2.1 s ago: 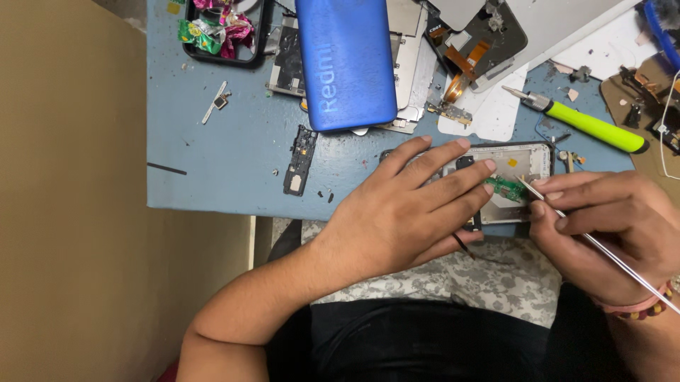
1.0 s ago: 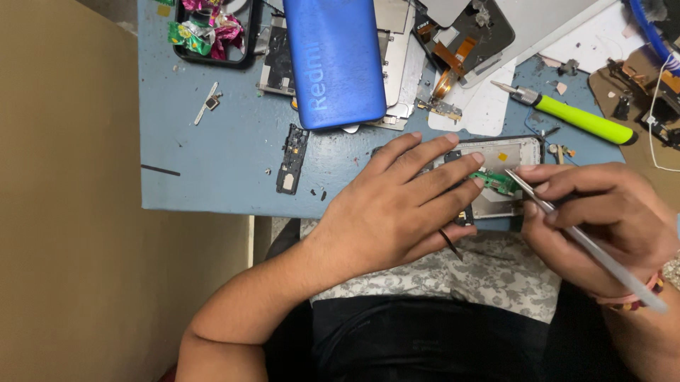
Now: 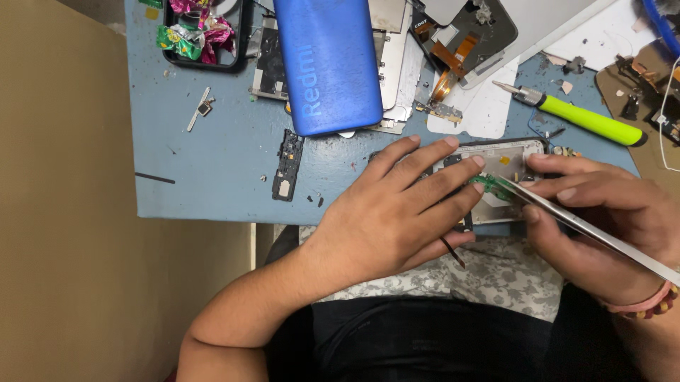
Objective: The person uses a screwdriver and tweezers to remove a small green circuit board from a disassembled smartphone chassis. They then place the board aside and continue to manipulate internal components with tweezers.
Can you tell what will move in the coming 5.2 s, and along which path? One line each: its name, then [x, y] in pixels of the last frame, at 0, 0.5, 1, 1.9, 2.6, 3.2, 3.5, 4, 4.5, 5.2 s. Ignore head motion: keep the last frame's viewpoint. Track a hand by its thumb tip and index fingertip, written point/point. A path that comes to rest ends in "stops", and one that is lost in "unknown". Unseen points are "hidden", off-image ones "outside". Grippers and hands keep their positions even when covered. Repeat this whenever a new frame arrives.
right hand: [527, 212]/[565, 190] [511, 217]/[534, 209] [524, 202]/[552, 196] [516, 203]/[543, 200] stops

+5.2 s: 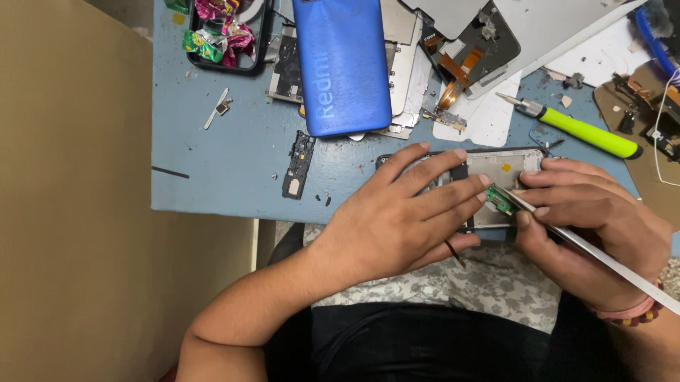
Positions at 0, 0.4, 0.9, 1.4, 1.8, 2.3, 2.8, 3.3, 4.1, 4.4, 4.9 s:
metal tweezers: [591, 250] [584, 251] [582, 253] [573, 243] [577, 238] [576, 240] [572, 239] [577, 248] stops
small green circuit board: [501, 201] [494, 197] [491, 191] [490, 190] [490, 190] [490, 191] [490, 190] [491, 189] [492, 194] stops
right hand: [519, 208]/[545, 212] [515, 211]/[540, 213] [516, 215]/[538, 213] [510, 212]/[531, 206] [509, 207]/[529, 201] [509, 209]/[530, 203] [510, 207]/[529, 202] [513, 214]/[534, 205] [516, 214]/[533, 210] stops

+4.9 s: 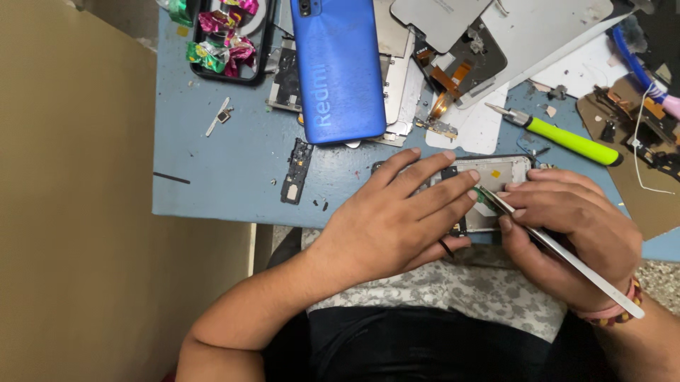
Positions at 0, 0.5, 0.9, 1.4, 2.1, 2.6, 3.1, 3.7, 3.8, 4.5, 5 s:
metal tweezers: [561, 250] [567, 250] [587, 252] [578, 248] [581, 255] [570, 234] [538, 223] [558, 219] [557, 219] [551, 221] [593, 236]
left hand: [460, 248]/[470, 198] [460, 246]/[468, 198] [463, 243]/[465, 195] [462, 242]/[467, 194] [462, 241]/[466, 194] [461, 248]/[467, 197] [460, 251]/[475, 187] [465, 253]/[486, 177] [464, 253]/[486, 177] [462, 282]/[484, 178] [457, 266]/[446, 191]
right hand: [506, 218]/[523, 213] [508, 216]/[526, 212] [521, 211]/[541, 214] [515, 214]/[539, 218] [512, 213]/[533, 214] [527, 211]/[531, 203] [491, 211]/[506, 199] [498, 211]/[519, 205] [497, 215]/[517, 209] [504, 206]/[517, 202] [585, 255]/[565, 197]

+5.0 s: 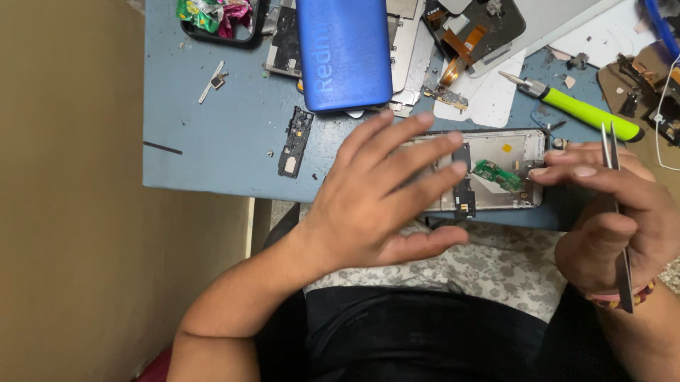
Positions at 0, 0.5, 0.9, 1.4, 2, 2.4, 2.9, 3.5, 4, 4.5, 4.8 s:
metal tweezers: [618, 216] [614, 219] [609, 223] [597, 224] [591, 224] [580, 224] [571, 225] [554, 230] [520, 244] [521, 241] [547, 233]
small green circuit board: [497, 176] [497, 176] [497, 176] [497, 179] [495, 180] [493, 179] [492, 179] [491, 178] [482, 141] stops
orange and black flex cable: hidden hidden hidden hidden hidden hidden [378, 227] [363, 259] [299, 136] [275, 126] [267, 125]
left hand: [469, 247]/[460, 167] [429, 266]/[424, 252] [426, 208]/[437, 168] [420, 213]/[429, 173] [413, 200]/[412, 165] [397, 241]/[394, 213] [351, 249]/[353, 245] [323, 291]/[330, 277] [294, 184]/[288, 168] [292, 169]/[277, 154] [400, 198]/[396, 176]
right hand: [609, 237]/[589, 176] [602, 228]/[574, 176] [592, 229]/[570, 182] [573, 223]/[555, 181] [565, 219]/[549, 182] [546, 218]/[534, 187] [532, 210]/[526, 191] [513, 206]/[524, 196] [457, 251]/[483, 227] [477, 233]/[481, 223] [503, 226]/[503, 220]

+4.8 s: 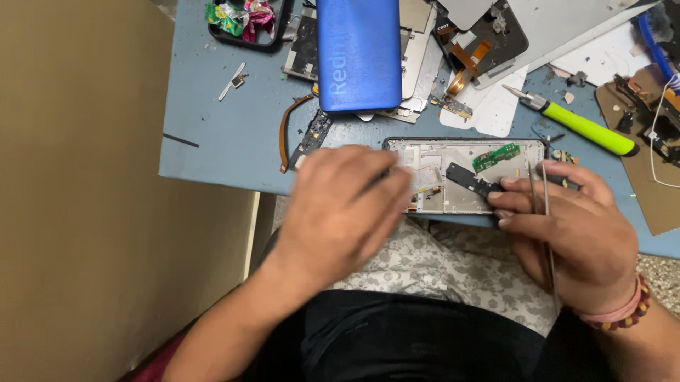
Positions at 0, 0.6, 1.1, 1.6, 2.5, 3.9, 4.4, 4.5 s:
metal tweezers: [546, 236] [587, 211] [576, 251] [588, 213] [579, 216] [576, 214] [572, 235] [575, 232]
black plastic speaker module: [476, 184] [491, 174] stops
left hand: [406, 193]/[404, 171] [468, 190]/[471, 173] [470, 188]/[470, 170] [472, 189]/[473, 173] [473, 188]/[472, 174] [472, 187]/[470, 172] stops
right hand: [503, 229]/[504, 221] [569, 209]/[578, 209] [517, 223]/[550, 217] [548, 202]/[600, 182] [530, 203]/[573, 189] [529, 208]/[539, 202] [521, 220]/[525, 204] [523, 219]/[531, 206]

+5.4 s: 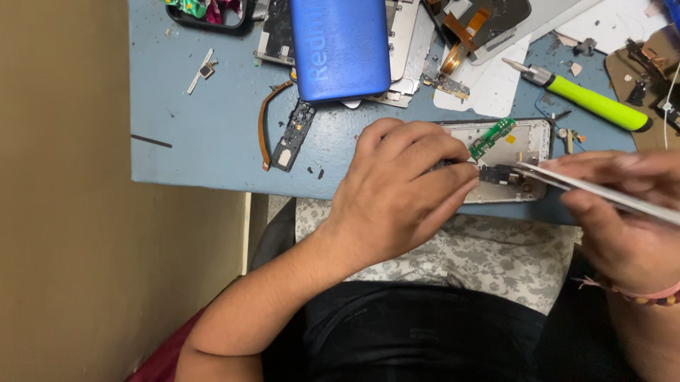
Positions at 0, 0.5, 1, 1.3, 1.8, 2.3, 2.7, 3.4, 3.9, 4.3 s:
metal tweezers: [600, 191] [592, 193] [587, 184] [595, 174] [587, 177] [584, 170] [589, 170] [592, 174] [589, 178] [589, 179]
right hand: [573, 190]/[580, 170] [556, 193]/[594, 176] [542, 185]/[578, 167] [556, 185]/[577, 161] [541, 185]/[569, 163] [537, 184]/[556, 162] [547, 182]/[565, 156] [562, 176]/[587, 165] [553, 178]/[578, 166] [552, 180]/[577, 169]

